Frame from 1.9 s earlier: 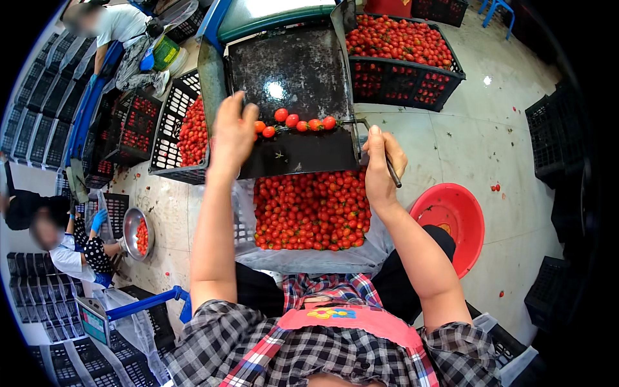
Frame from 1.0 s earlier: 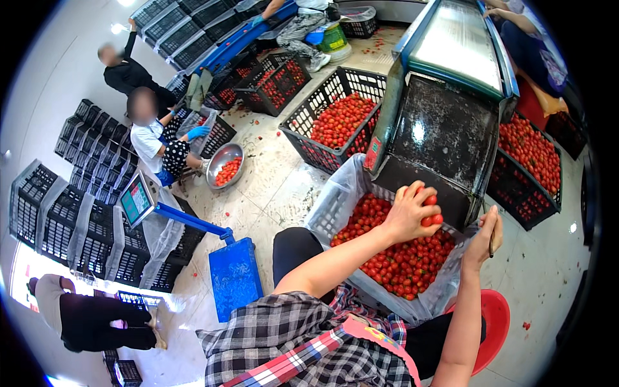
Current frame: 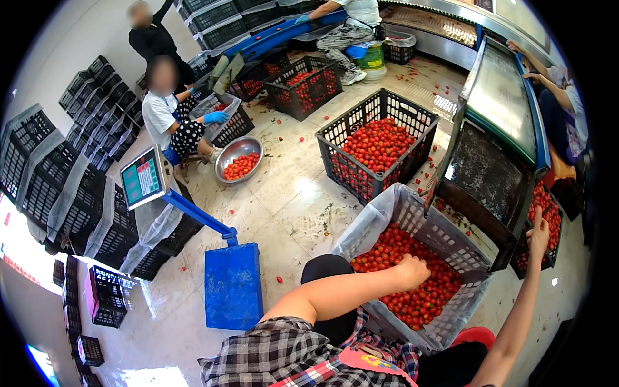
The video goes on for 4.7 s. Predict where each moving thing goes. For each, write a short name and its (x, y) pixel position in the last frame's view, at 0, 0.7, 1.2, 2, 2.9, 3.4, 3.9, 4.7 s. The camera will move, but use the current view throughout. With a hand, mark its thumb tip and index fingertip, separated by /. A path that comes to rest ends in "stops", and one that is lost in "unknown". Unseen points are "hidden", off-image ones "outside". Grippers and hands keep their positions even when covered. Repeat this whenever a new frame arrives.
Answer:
left hand: (414, 282)/(418, 275) (404, 297)/(404, 293) (398, 304)/(400, 298) (400, 303)/(405, 297) (397, 308)/(400, 303) (397, 303)/(403, 299) (400, 302)/(406, 296) (403, 297)/(405, 295)
right hand: (537, 209)/(531, 224) (414, 297)/(417, 271) (411, 304)/(412, 287) (415, 300)/(418, 286) (407, 308)/(414, 292) (411, 302)/(416, 289) (415, 300)/(419, 285) (416, 298)/(419, 283)

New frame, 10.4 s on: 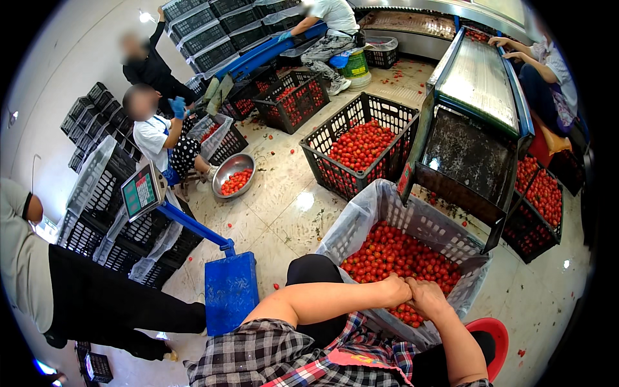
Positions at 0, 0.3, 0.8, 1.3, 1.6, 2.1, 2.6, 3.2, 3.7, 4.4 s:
left hand: (390, 299)/(395, 297) (390, 299)/(395, 297) (392, 297)/(396, 295) (393, 297)/(394, 295) (391, 298)/(396, 296) (388, 297)/(395, 294) (386, 294)/(397, 288) (291, 285)/(314, 264) (259, 72)/(257, 54) (397, 227)/(411, 180)
right hand: (404, 300)/(408, 283) (404, 299)/(408, 283) (405, 298)/(410, 282) (402, 300)/(408, 284) (404, 300)/(409, 283) (402, 300)/(407, 282) (405, 306)/(411, 285) (474, 345)/(482, 324) unknown

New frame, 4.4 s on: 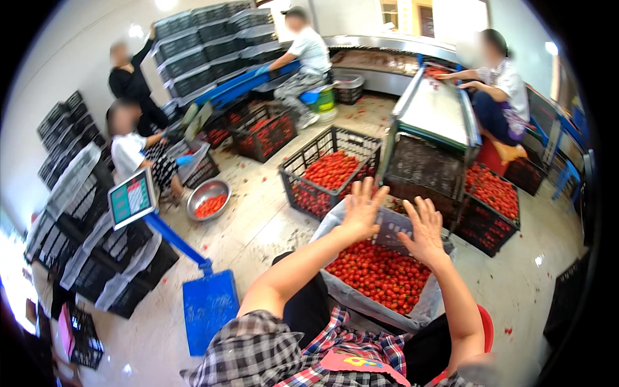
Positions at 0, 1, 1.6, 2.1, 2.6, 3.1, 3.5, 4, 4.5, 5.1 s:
left hand: (376, 228)/(386, 188) (365, 282)/(379, 262) (337, 299)/(348, 295) (319, 302)/(336, 300) (345, 289)/(360, 278) (396, 264)/(395, 258) (398, 257)/(395, 255) (392, 265)/(389, 258) (389, 268)/(385, 263) (403, 261)/(396, 258)
right hand: (404, 236)/(410, 205) (428, 252)/(430, 226) (398, 336)/(399, 325) (388, 338)/(387, 333) (392, 310)/(393, 304) (402, 262)/(403, 259) (401, 257)/(400, 253) (396, 261)/(397, 258) (390, 268)/(394, 264) (403, 259)/(402, 257)

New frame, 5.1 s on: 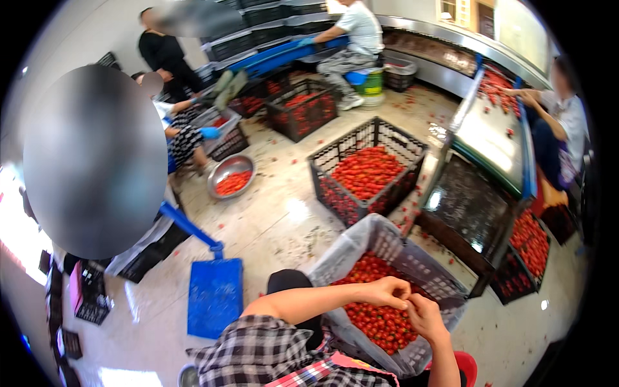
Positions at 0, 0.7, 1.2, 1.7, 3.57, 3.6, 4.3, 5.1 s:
left hand: (403, 309)/(397, 302) (397, 312)/(391, 305) (390, 318)/(385, 312) (391, 319)/(387, 312) (395, 310)/(388, 307) stops
right hand: (404, 305)/(404, 302) (400, 307)/(401, 305) (393, 314)/(397, 313) (394, 315)/(397, 313) (394, 309)/(396, 312) (394, 309)/(396, 312) (399, 309)/(400, 312) (396, 306)/(395, 311)

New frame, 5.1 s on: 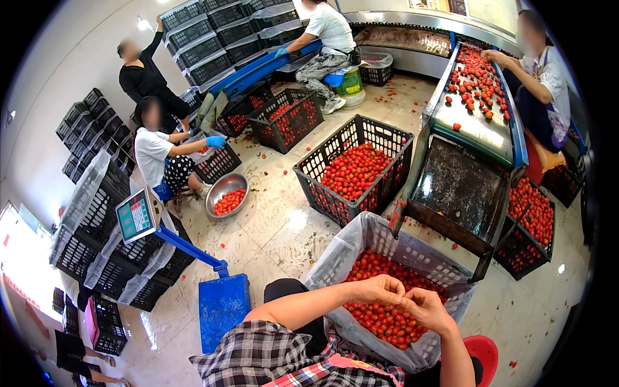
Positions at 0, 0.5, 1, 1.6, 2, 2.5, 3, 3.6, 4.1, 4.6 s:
metal lever handle of the chute gate: (518, 222) (518, 222) (518, 222) (518, 222) (518, 222) (518, 222) (518, 222) (502, 270) (494, 295) (489, 291)
left hand: (400, 302)/(397, 300) (404, 298)/(402, 296) (404, 297)/(403, 296) (410, 298)/(409, 298) (402, 301)/(401, 301) (403, 299)/(402, 297) (398, 299)/(395, 298) (396, 300)/(396, 298) (405, 291)/(405, 286) (421, 238)/(423, 220)
right hand: (401, 301)/(401, 305) (407, 294)/(406, 300) (407, 298)/(408, 300) (412, 296)/(411, 300) (406, 302)/(405, 303) (438, 278)/(444, 276) (503, 227)/(519, 219) (505, 245)/(484, 263) (497, 268)/(480, 281) (490, 274)/(475, 287)

